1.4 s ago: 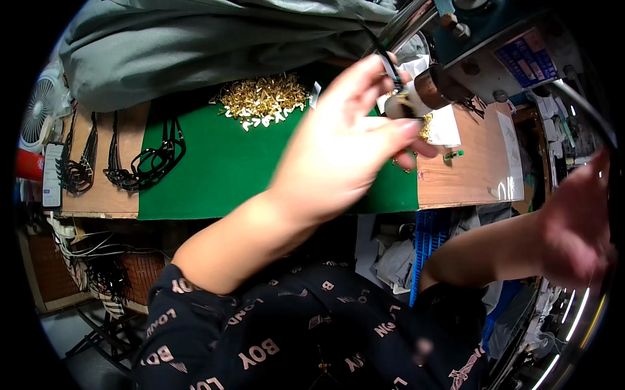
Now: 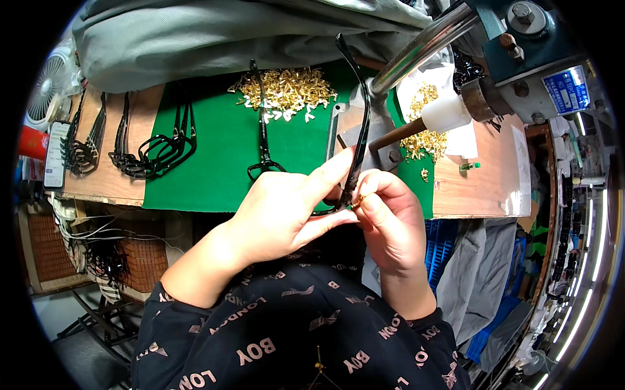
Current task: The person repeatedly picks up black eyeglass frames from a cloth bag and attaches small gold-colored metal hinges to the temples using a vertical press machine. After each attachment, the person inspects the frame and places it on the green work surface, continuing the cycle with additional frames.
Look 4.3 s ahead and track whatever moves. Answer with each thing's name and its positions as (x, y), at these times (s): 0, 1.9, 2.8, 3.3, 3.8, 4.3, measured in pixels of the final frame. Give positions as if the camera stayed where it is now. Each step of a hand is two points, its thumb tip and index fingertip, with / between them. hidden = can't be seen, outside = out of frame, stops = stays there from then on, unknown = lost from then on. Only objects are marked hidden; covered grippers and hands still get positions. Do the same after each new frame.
black eyeglass frame: (311, 180) (322, 193) hidden hidden hidden hidden
black eyeglass frame: hidden hidden hidden hidden outside (147, 170)
left hand: (339, 217)/(350, 148) (349, 201)/(352, 126) (408, 1)/outside outside unknown

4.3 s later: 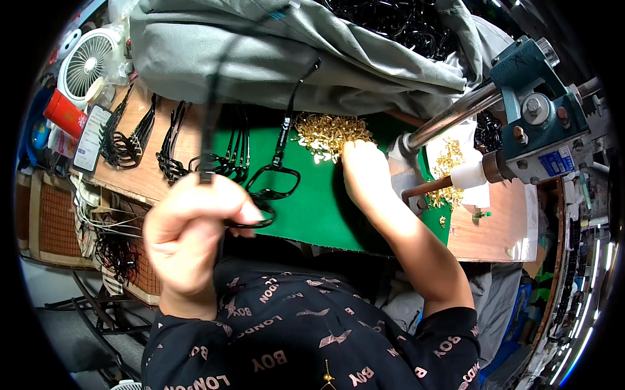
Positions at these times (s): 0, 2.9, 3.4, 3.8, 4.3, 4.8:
black eyeglass frame: (256, 190) (311, 211) (323, 219) (329, 221) (335, 227) (340, 218)
small gold hinge: hidden hidden (438, 227) (430, 229) (414, 233) (386, 239)
left hand: (218, 229)/(227, 171) (348, 220)/(347, 194) (354, 242)/(362, 217) (345, 249)/(363, 226) (361, 257)/(377, 228) (378, 244)/(368, 236)
right hand: (350, 160)/(349, 158) (440, 221)/(445, 221) (447, 227)/(447, 224) (432, 232)/(438, 228) (433, 225)/(436, 223) (382, 244)/(388, 237)

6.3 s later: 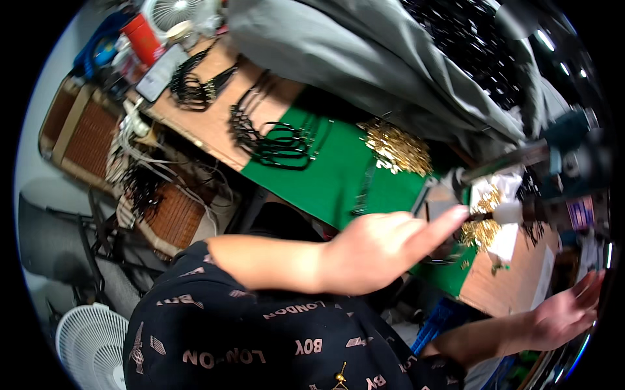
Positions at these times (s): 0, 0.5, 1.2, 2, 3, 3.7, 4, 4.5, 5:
black eyeglass frame: (410, 239) (245, 224) hidden hidden hidden hidden hidden hidden hidden
black eyeglass frame: hidden hidden hidden hidden (329, 151) (409, 214) (474, 212) (510, 208) (467, 206)
nested stack of black eyeglass frames: (271, 138) (271, 138) (244, 101) (208, 75) stops
left hand: (408, 243)/(453, 204) (224, 227)/(236, 172) (232, 111)/(244, 90) (411, 6)/(438, 3) (335, 190)/(346, 132) (408, 253)/(440, 220) (474, 232)/(484, 203) (513, 233)/(522, 204) (477, 200)/(486, 168)

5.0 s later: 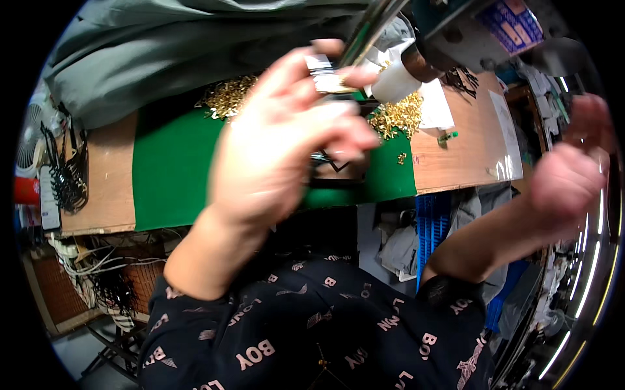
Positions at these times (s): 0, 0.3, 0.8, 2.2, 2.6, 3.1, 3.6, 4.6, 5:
black eyeglass frame: (330, 112) (187, 192) (191, 187) (278, 176) (288, 180) (321, 185) (317, 184) (374, 98) (152, 177)
left hand: (332, 98)/(333, 51) (131, 170)/(146, 151) (234, 197)/(228, 167) (317, 214)/(318, 137) (327, 222)/(336, 148) (345, 236)/(372, 161) (347, 225)/(364, 153) (421, 111)/(411, 64) (223, 161)/(211, 126)

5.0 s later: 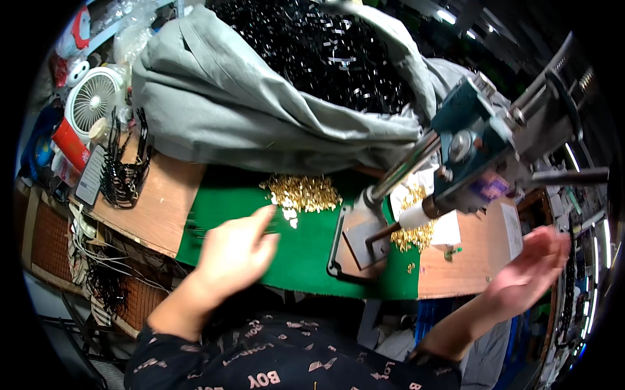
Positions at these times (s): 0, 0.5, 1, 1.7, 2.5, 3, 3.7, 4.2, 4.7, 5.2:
black eyeglass frame: (220, 229) (180, 235) stops
black eyeglass frame: hidden hidden (166, 231) (237, 253) (308, 270) (334, 266) (413, 210) (384, 217) (281, 251) (266, 249)
metal press lever: (571, 176) (571, 176) (571, 176) (571, 176) (571, 176) (571, 176) (571, 176) (551, 183) hidden hidden
small gold hinge: hidden hidden hidden (299, 224) (323, 281) hidden hidden hidden hidden hidden
left hand: (279, 240)/(276, 211) (363, 97)/(358, 86) (167, 154)/(190, 112) (249, 283)/(220, 206) (323, 291)/(327, 241) (331, 278)/(337, 241) (430, 238)/(425, 187) (391, 234)/(393, 181) (271, 220)/(263, 186) (300, 276)/(308, 250)
right hand: (544, 264)/(559, 234) (404, 275)/(413, 257) (311, 248)/(312, 237) (299, 232)/(303, 227) (329, 282)/(333, 274) (342, 280)/(340, 262) (529, 218)/(529, 204) (577, 289)/(571, 248) (412, 265)/(417, 268) (421, 267)/(424, 264)

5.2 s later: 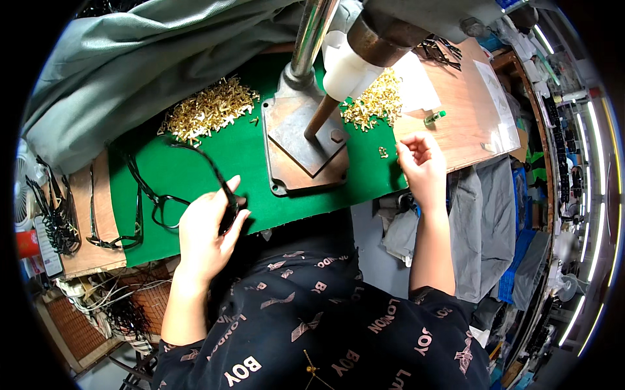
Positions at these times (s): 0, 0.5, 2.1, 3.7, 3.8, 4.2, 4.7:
black eyeglass frame: (190, 205) (225, 207) (252, 219) (204, 230) (143, 267) (116, 235) hidden
left hand: (245, 214)/(237, 179) (263, 207)/(263, 173) (301, 245)/(282, 159) (254, 201)/(220, 154) (170, 251)/(154, 247) (131, 230)/(108, 217) unknown
right hand: (398, 146)/(401, 141) (285, 210)/(291, 204) (305, 223)/(299, 211) unknown

